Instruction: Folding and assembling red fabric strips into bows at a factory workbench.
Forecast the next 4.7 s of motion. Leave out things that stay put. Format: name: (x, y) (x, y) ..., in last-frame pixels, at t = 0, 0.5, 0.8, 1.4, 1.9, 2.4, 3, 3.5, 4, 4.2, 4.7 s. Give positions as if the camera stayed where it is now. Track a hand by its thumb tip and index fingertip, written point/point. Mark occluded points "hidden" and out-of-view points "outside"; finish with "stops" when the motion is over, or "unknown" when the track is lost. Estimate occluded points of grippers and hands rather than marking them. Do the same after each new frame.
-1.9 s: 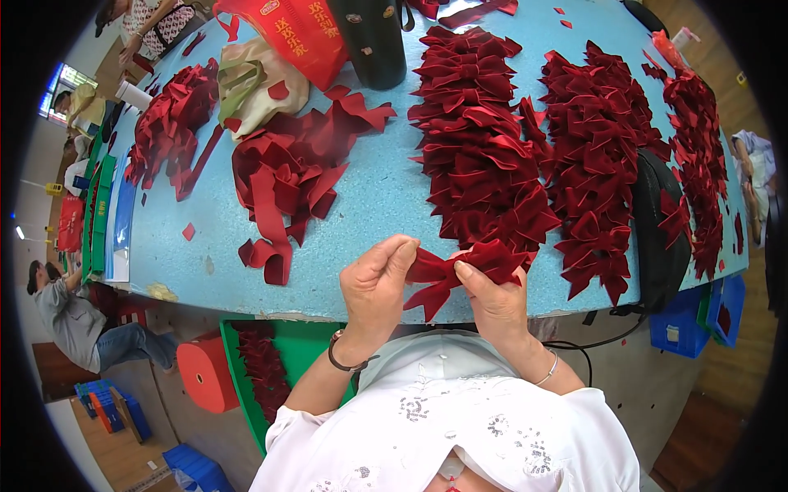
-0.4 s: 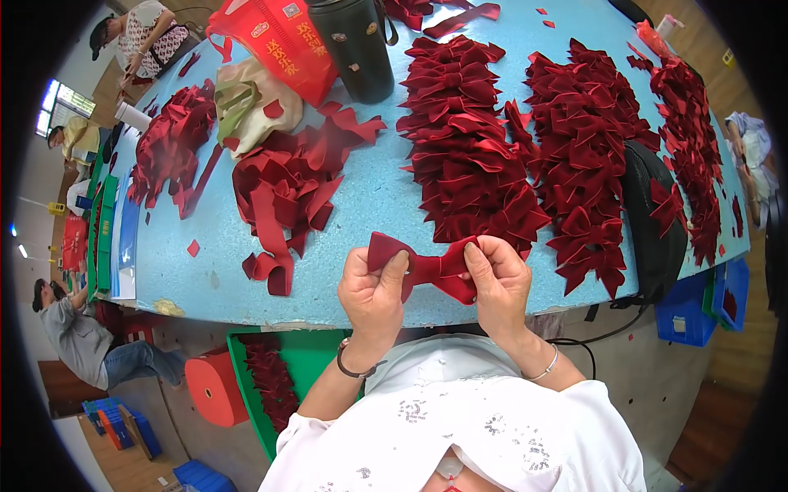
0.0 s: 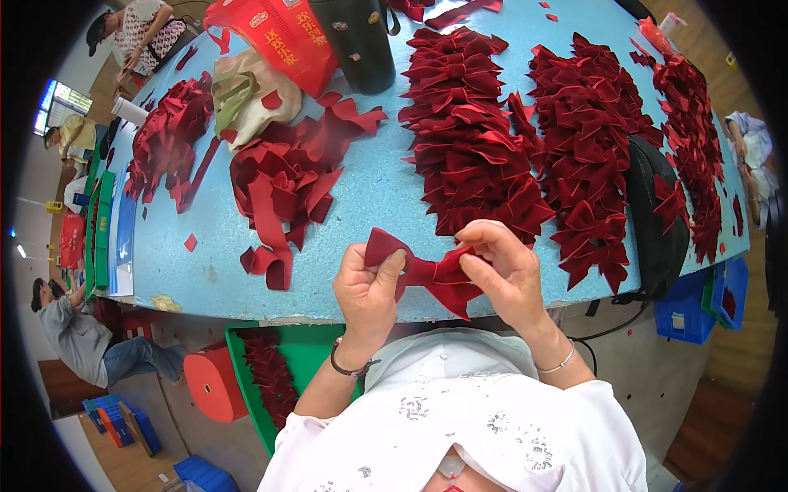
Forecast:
red velvet ribbon bow: (424, 272) (429, 276) (427, 270) (428, 275) (423, 268) (454, 237) (427, 259) (423, 265) (421, 251) (431, 244) (425, 249)
left hand: (397, 255)/(387, 254) (405, 261)/(395, 258) (402, 247)/(396, 248) (397, 253)/(399, 252) (403, 250)/(409, 248) (414, 240)/(419, 239) (415, 269)/(415, 267) (416, 256)/(406, 249) (392, 239)/(387, 233) (333, 223)/(323, 207) (401, 245)/(396, 228)
right hand: (473, 241)/(470, 242) (458, 256)/(461, 259) (459, 247)/(455, 250) (444, 265)/(450, 262) (449, 257)/(454, 256) (464, 237)/(466, 235) (440, 262)/(431, 256) (433, 264)/(435, 261) (426, 257)/(426, 253) (436, 249)/(437, 247) unknown

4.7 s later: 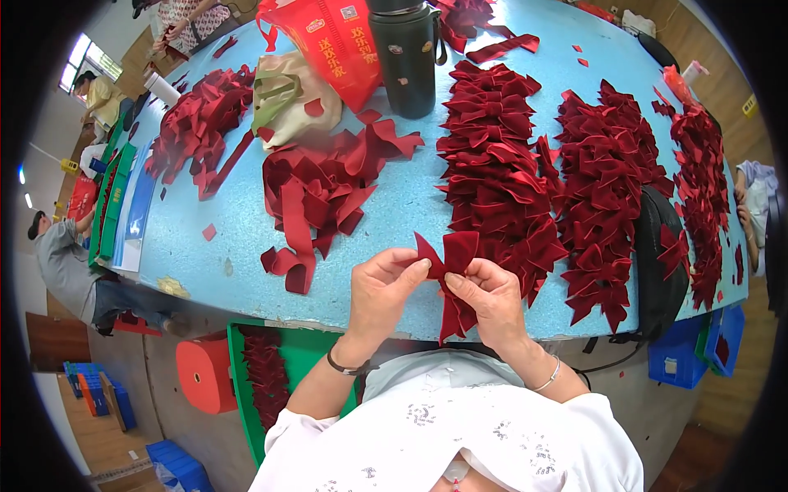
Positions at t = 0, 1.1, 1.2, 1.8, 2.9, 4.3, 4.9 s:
red velvet ribbon bow: (448, 273) (439, 297) (440, 297) (439, 302) (444, 308) (448, 297) (438, 295)
left hand: (427, 267)/(423, 250) (434, 262)/(434, 259) (434, 262)/(433, 259) (434, 282)/(434, 280) (435, 289)/(430, 288) (444, 300)/(446, 289) (432, 283)/(434, 274)

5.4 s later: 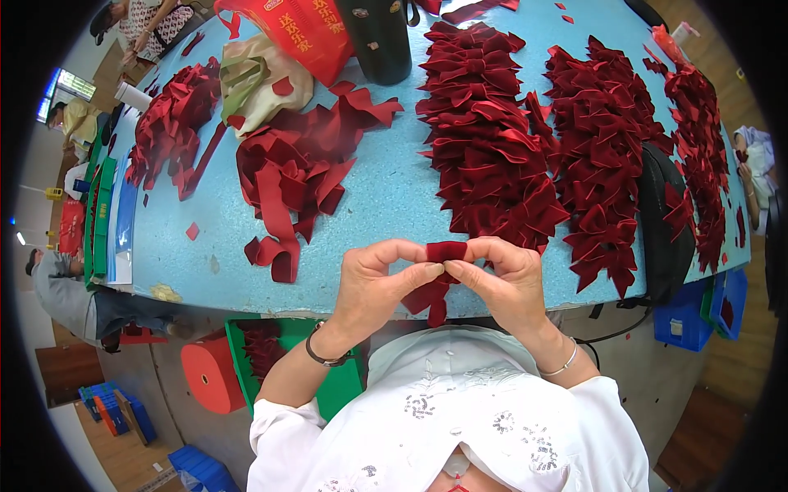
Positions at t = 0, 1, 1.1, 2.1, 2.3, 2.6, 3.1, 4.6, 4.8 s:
red velvet ribbon bow: (438, 280) (455, 283) (456, 282) (436, 265) (433, 261) (435, 265) (443, 271) (447, 289) (445, 289)
left hand: (432, 265)/(433, 259) (440, 288)/(439, 273) (439, 286)/(436, 270) (431, 299)/(434, 302) (423, 293)/(419, 292) (428, 300)/(424, 298) (431, 311)/(416, 285) (418, 296)/(437, 277) (413, 288)/(435, 276)
right hand: (454, 263)/(458, 262) (464, 252)/(461, 252) (464, 255)/(464, 253) (463, 295)/(464, 294) (462, 290)/(460, 288) (453, 306)/(455, 289) (459, 296)/(466, 283) (460, 301)/(466, 289) (459, 303)/(462, 291)

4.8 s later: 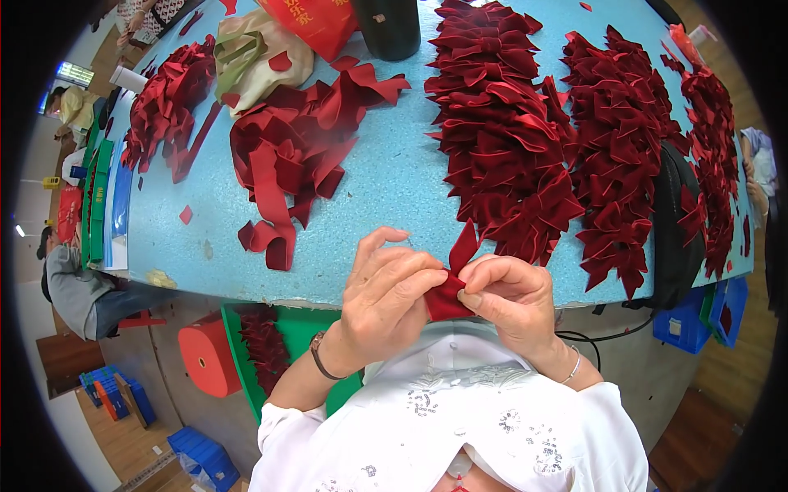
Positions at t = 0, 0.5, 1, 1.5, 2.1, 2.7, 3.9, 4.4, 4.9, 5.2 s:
red velvet ribbon bow: (451, 285) (438, 284) (434, 297) (443, 305) (447, 316) (463, 294) (469, 295) (463, 291) (431, 281) (399, 274)
left hand: (416, 282)/(440, 272) (432, 285)/(431, 271) (433, 286)/(434, 273) (431, 282)/(436, 267) (441, 273)/(444, 263) (451, 283)/(447, 260) (466, 310)/(455, 254) (465, 307)/(464, 284) (435, 288)/(436, 277) (403, 274)/(406, 270)
right hand: (465, 300)/(469, 289) (459, 291)/(457, 274) (451, 294)/(457, 280) (468, 295)/(466, 283) (460, 287)/(466, 275) (473, 268)/(478, 260) (476, 271)/(481, 261) (474, 267)/(477, 264) (449, 251)/(456, 253) (447, 251)/(447, 245)

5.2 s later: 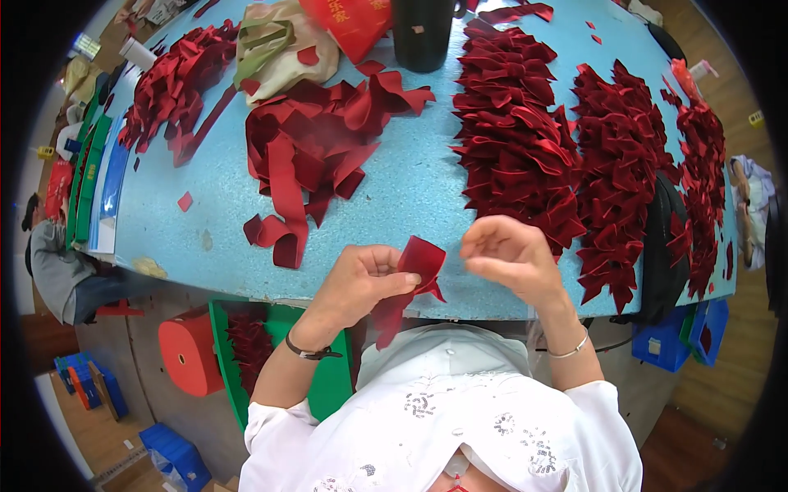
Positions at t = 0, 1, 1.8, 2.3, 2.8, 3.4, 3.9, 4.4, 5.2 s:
red velvet ribbon bow: (414, 278) (417, 270) (424, 266) (415, 258) (416, 246) (422, 250) (419, 244) (420, 238) (404, 242)
left hand: (419, 278)/(420, 274) (418, 287)/(410, 281) (424, 279)/(422, 273) (417, 268)/(420, 255) (412, 247)/(400, 243) (415, 258)/(400, 249) (415, 258)/(408, 242) (404, 270)/(412, 238) (415, 289)/(417, 243)
right hand: (465, 258)/(464, 252) (426, 238)/(428, 237) (430, 240)/(426, 234) (446, 249)/(434, 249) (440, 244)/(440, 240) (433, 226)/(439, 209) (417, 215)/(422, 216) (416, 212)/(431, 215) (399, 203)/(407, 211)

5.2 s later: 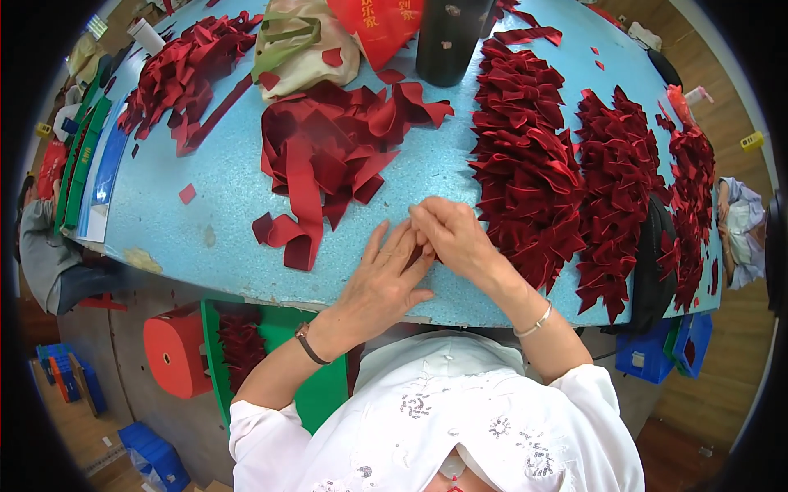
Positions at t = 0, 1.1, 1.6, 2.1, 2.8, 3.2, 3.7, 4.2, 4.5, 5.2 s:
red velvet ribbon bow: (419, 250) (404, 258) (401, 257) (400, 255) (396, 266) (396, 265) (394, 261) (393, 268) (394, 266) (402, 265)
left hand: (426, 296)/(431, 252) (373, 283)/(374, 273) (391, 297)/(381, 284) (393, 278)/(376, 260) (401, 291)/(385, 282) (401, 289)/(395, 282) (394, 276)/(391, 270) (389, 282)/(397, 286) (388, 280)/(395, 291) (341, 265)/(340, 270)
right hand: (417, 212)/(423, 220) (421, 257)/(422, 252) (412, 253)/(410, 247) (411, 248)/(408, 244) (405, 252)/(407, 250) (410, 250)/(413, 252) (409, 251)/(410, 249) (409, 258)/(411, 252) (411, 270)/(409, 250) (416, 272)/(411, 250)

